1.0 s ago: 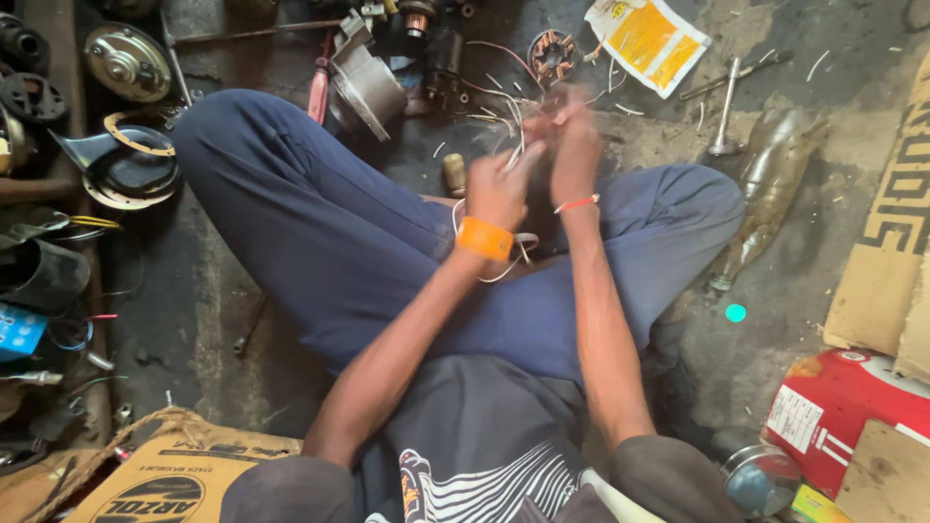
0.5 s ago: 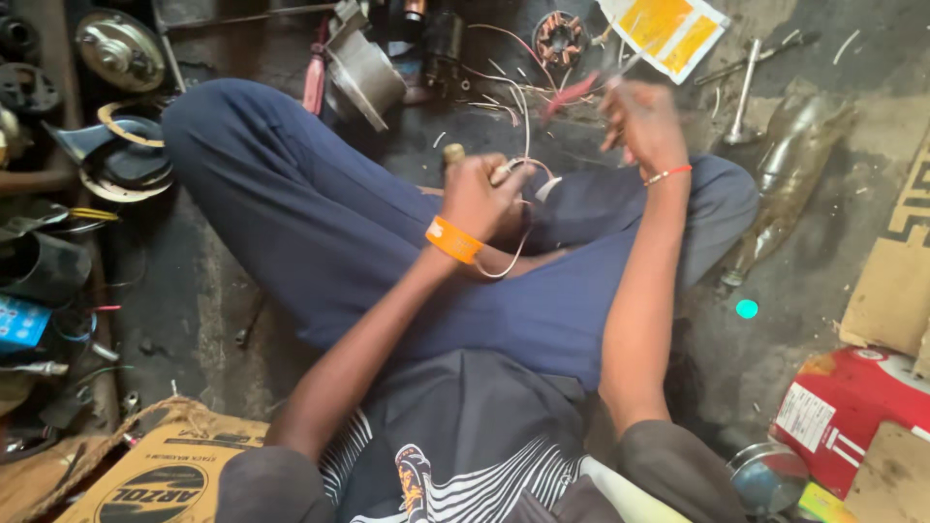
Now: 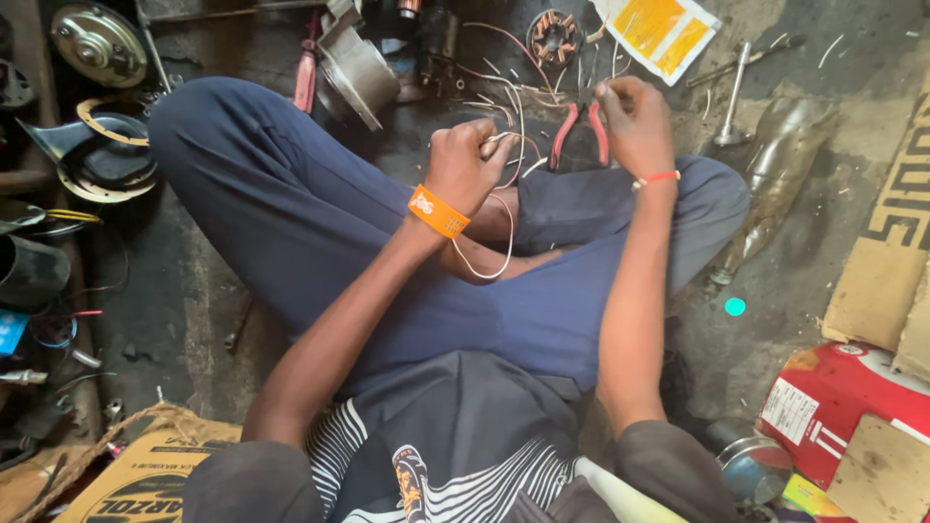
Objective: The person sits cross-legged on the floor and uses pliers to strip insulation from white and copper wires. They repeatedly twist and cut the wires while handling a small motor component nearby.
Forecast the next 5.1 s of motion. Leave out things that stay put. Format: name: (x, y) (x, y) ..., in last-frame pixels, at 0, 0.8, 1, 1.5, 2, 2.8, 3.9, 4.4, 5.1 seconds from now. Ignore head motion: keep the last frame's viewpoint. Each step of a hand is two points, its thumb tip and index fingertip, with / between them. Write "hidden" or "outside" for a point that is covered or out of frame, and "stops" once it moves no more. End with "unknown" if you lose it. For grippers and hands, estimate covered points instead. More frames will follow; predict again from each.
red-handled pliers: (580, 122) (580, 122) (580, 122) (580, 122) (580, 122) (577, 104) (670, 92) stops
left hand: (515, 136)/(482, 155) (490, 120)/(465, 140) (489, 105)/(474, 129) (517, 88)/(506, 114) (454, 48)/(469, 81) (161, 117)/(161, 107) (252, 156)/(138, 108) (366, 177)/(360, 166) (488, 100)/(482, 64)
right hand: (596, 89)/(594, 100) (521, 135)/(532, 159) (524, 125)/(531, 154) (549, 118)/(553, 158) (812, 150)/(799, 135) (557, 128)/(598, 110) (675, 244)/(707, 228) (572, 137)/(575, 120) (542, 104)/(542, 97)

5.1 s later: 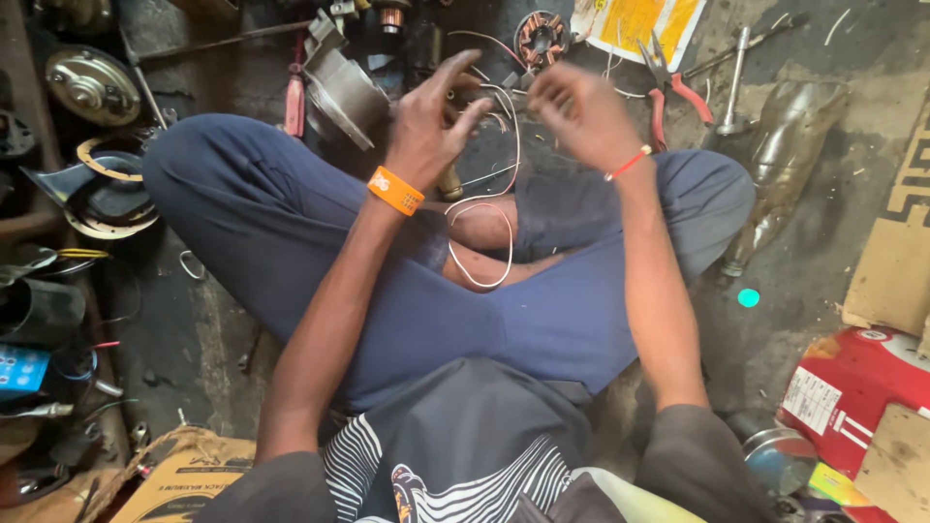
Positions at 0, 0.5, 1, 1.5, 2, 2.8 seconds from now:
left hand: (481, 108)/(472, 71) (469, 125)/(474, 110) (498, 121)/(512, 104) (518, 153)/(522, 150) (527, 115)/(524, 108) (555, 65)/(555, 14)
right hand: (537, 106)/(536, 98) (511, 123)/(510, 116) (581, 142)/(568, 138) (555, 148)/(557, 136) (562, 106)/(564, 102) (655, 2)/(644, 13)

